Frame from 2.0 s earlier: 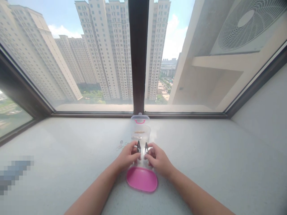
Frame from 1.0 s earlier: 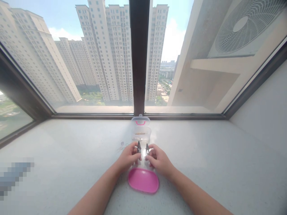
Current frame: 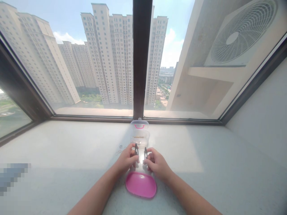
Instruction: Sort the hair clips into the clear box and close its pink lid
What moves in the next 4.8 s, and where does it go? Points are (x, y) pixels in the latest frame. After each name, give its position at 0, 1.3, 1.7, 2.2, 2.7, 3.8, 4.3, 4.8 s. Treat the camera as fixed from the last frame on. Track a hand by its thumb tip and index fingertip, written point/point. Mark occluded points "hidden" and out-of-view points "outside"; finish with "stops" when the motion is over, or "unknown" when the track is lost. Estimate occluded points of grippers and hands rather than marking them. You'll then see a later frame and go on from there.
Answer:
black snap hair clip: (136, 150) (137, 150) (138, 149) (140, 150) (142, 151) hidden hidden hidden
left hand: (138, 158)/(139, 150) (138, 159)/(140, 150) (140, 158)/(142, 150) (141, 158)/(143, 153) (143, 158)/(144, 158) (147, 158)/(149, 160) (142, 155)/(143, 160) (141, 153)/(145, 152)
right hand: (145, 160)/(145, 156) (146, 159)/(145, 154) (145, 160)/(145, 155) (144, 159)/(146, 161) (143, 159)/(145, 163) (143, 158)/(144, 166) (148, 152)/(147, 152) (148, 152)/(148, 155)

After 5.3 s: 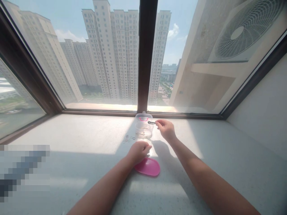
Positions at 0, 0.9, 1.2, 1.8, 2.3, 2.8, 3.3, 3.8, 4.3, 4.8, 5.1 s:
pink oval lid: (148, 167) (148, 167) (148, 167) (150, 161) (144, 150) (147, 128) (145, 132) stops
clear plastic box with pink handle: (144, 130) (144, 130) (144, 130) (144, 130) (144, 130) (144, 130) (146, 136) (146, 138) stops
left hand: (150, 146)/(145, 153) (153, 149)/(150, 153) (154, 159)/(150, 156) (148, 151)/(150, 154) (142, 140)/(144, 142) (137, 134)/(135, 126) (141, 142)/(141, 131) (141, 145)/(142, 134) (141, 140)/(140, 130) (142, 141)/(141, 130) (143, 142)/(141, 131)
right hand: (156, 122)/(155, 123) (150, 129)/(149, 125) (149, 130)/(148, 129) (155, 132)/(154, 126) (145, 158)/(141, 142) (148, 132)/(147, 127) (148, 135)/(145, 129) (151, 137)/(147, 130) (151, 138)/(148, 130) (151, 138)/(147, 133) (151, 138)/(147, 133)

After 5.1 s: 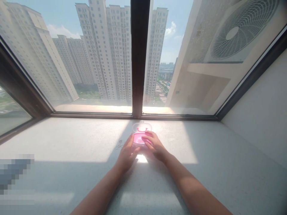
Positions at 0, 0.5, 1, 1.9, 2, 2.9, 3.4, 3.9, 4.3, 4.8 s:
left hand: (138, 147)/(135, 135) (137, 147)/(136, 136) (133, 142)/(135, 136) (134, 141)/(133, 135) (134, 142)/(133, 135) (135, 141)/(133, 132) (119, 137)/(121, 136) (120, 140)/(121, 141) (124, 140)/(129, 139) (127, 143)/(130, 145)
right hand: (146, 142)/(142, 138) (145, 143)/(141, 138) (146, 143)/(139, 135) (154, 135)/(151, 135) (153, 136)/(150, 137) (146, 139)/(145, 131) (148, 138)/(147, 130) (151, 135)/(151, 130) stops

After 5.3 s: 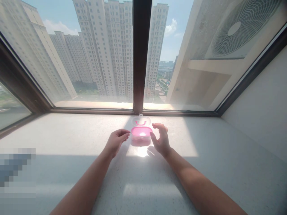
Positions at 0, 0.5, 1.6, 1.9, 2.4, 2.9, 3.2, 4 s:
tiny silver ring-shaped clip: (130, 133) (137, 143) (139, 154) (139, 153) (139, 154) (140, 152) (141, 148) (141, 146)
left hand: (130, 134)/(130, 134) (138, 144)/(139, 144) (138, 154)/(138, 153) (138, 151)/(137, 151) (139, 156)/(140, 155) (141, 154)/(139, 154) (140, 148)/(139, 149) (140, 147)/(139, 149)
right hand: (152, 132)/(152, 126) (139, 144)/(137, 148) (139, 152)/(140, 158) (140, 152)/(141, 157) (139, 152)/(140, 158) (140, 148)/(142, 154) (143, 149)/(146, 154) (144, 147)/(147, 152)

